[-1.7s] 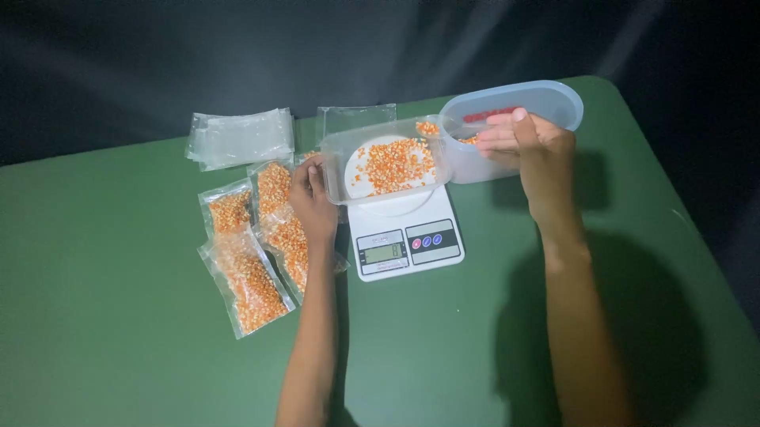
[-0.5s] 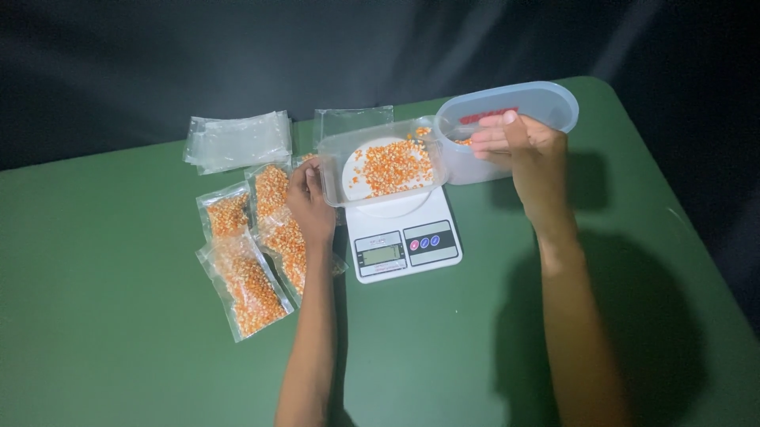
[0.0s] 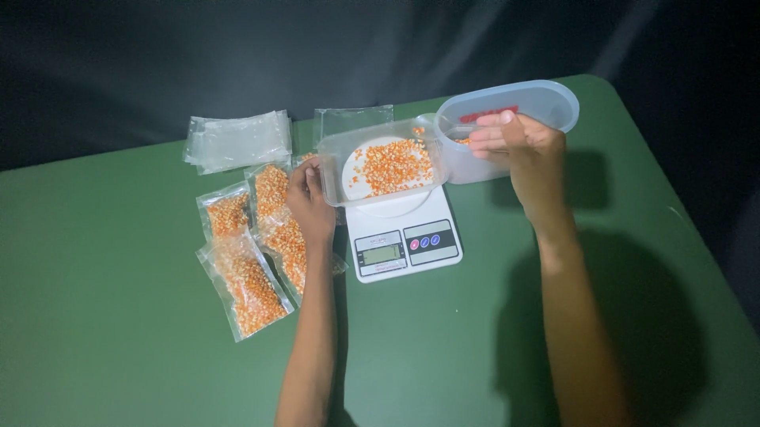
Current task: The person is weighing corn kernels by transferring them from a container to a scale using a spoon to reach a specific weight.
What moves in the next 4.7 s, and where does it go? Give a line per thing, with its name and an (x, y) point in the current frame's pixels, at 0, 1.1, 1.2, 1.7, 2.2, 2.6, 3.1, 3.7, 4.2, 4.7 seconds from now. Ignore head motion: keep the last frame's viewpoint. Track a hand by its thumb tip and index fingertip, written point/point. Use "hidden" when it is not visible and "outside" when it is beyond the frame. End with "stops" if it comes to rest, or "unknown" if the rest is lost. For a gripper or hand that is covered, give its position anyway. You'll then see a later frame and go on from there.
clear plastic spoon: (449, 130) (515, 106) (519, 113) (485, 135) (497, 112) (513, 104) (492, 112) (438, 135) (414, 148) (411, 149)
right hand: (506, 110)/(479, 124) (574, 92)/(531, 106) (571, 96)/(537, 109) (512, 104)/(495, 143) (574, 93)/(528, 114) (593, 90)/(550, 101) (565, 96)/(525, 105) (499, 109)/(467, 124) (457, 124)/(433, 140) (450, 130)/(428, 143)

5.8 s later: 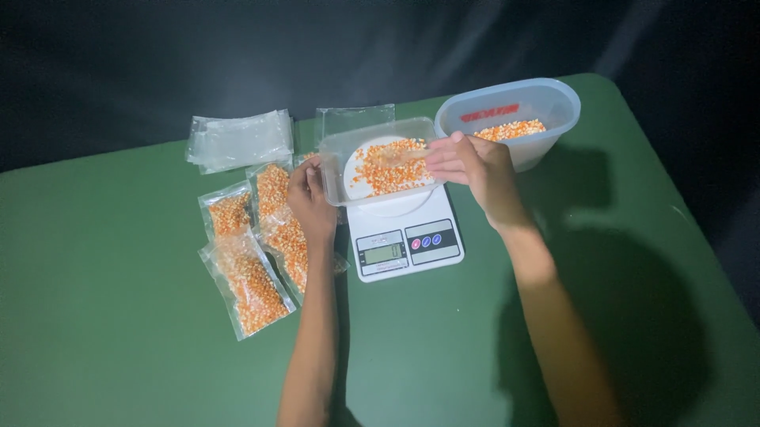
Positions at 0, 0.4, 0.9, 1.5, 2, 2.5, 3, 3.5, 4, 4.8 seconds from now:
clear plastic spoon: (412, 152) (410, 152) (512, 123) (494, 132) (479, 140) (497, 116) (491, 105) (442, 126) (435, 134) (434, 138)
right hand: (453, 129)/(430, 147) (438, 144)/(423, 151) (546, 101)/(528, 135) (484, 120)/(488, 147) (501, 114)/(498, 149) (575, 96)/(529, 117) (574, 89)/(527, 100) (505, 105)/(470, 119) (489, 114)/(461, 126) (485, 115)/(456, 132)

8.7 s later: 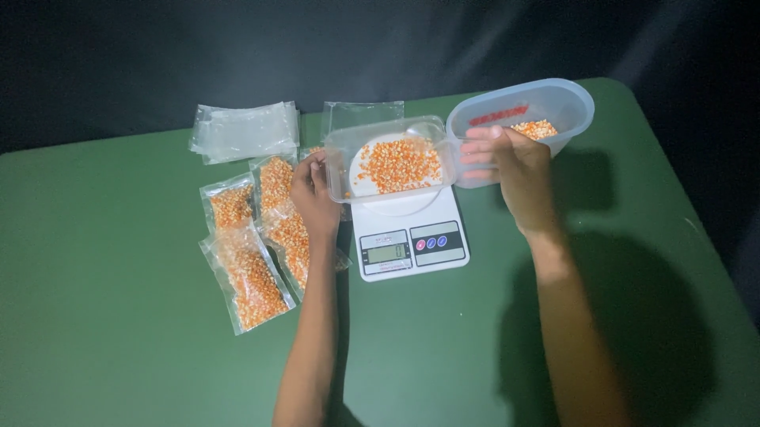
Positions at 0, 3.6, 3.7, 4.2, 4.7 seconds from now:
left hand: (311, 163)/(325, 154) (298, 188)/(312, 188) (295, 187)/(309, 184) (312, 187)/(325, 181) (315, 154)/(329, 148)

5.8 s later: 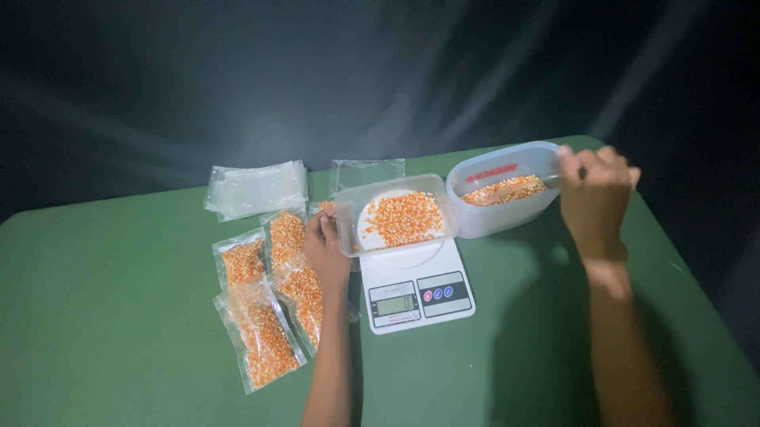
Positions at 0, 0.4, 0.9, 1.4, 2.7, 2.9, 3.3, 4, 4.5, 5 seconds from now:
clear plastic spoon: (531, 183) (520, 189) (512, 184) (497, 177) (484, 192) (495, 189) (504, 189) (497, 192) (493, 193) (482, 194)
right hand: (568, 150)/(571, 170) (502, 194)/(540, 86) (529, 179)/(536, 174) (491, 158)/(489, 161) (482, 177)/(495, 189) (499, 169)/(503, 183) (503, 180)/(517, 188) (500, 194)/(502, 190) (494, 182)/(498, 191) (485, 183)/(485, 197)

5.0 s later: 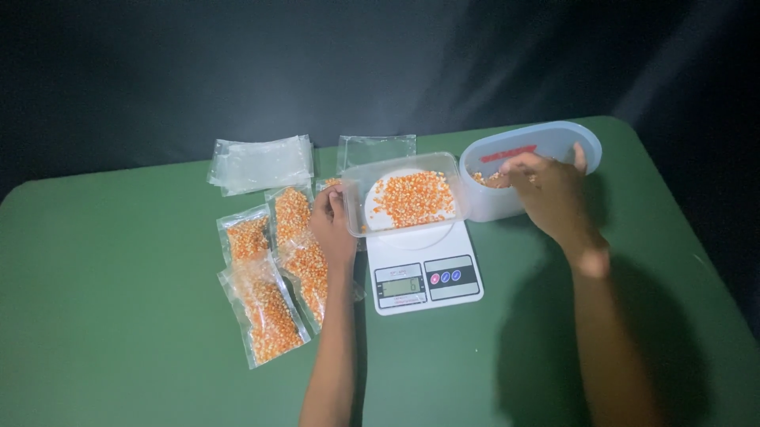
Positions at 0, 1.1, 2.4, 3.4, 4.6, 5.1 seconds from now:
clear plastic spoon: (499, 176) (533, 157) (450, 173) (453, 175) (457, 177) (462, 173)
right hand: (503, 163)/(501, 179) (604, 148)/(574, 152) (506, 157)/(484, 168) (507, 159)/(487, 167) (504, 160)/(485, 170) (514, 158)/(493, 169)

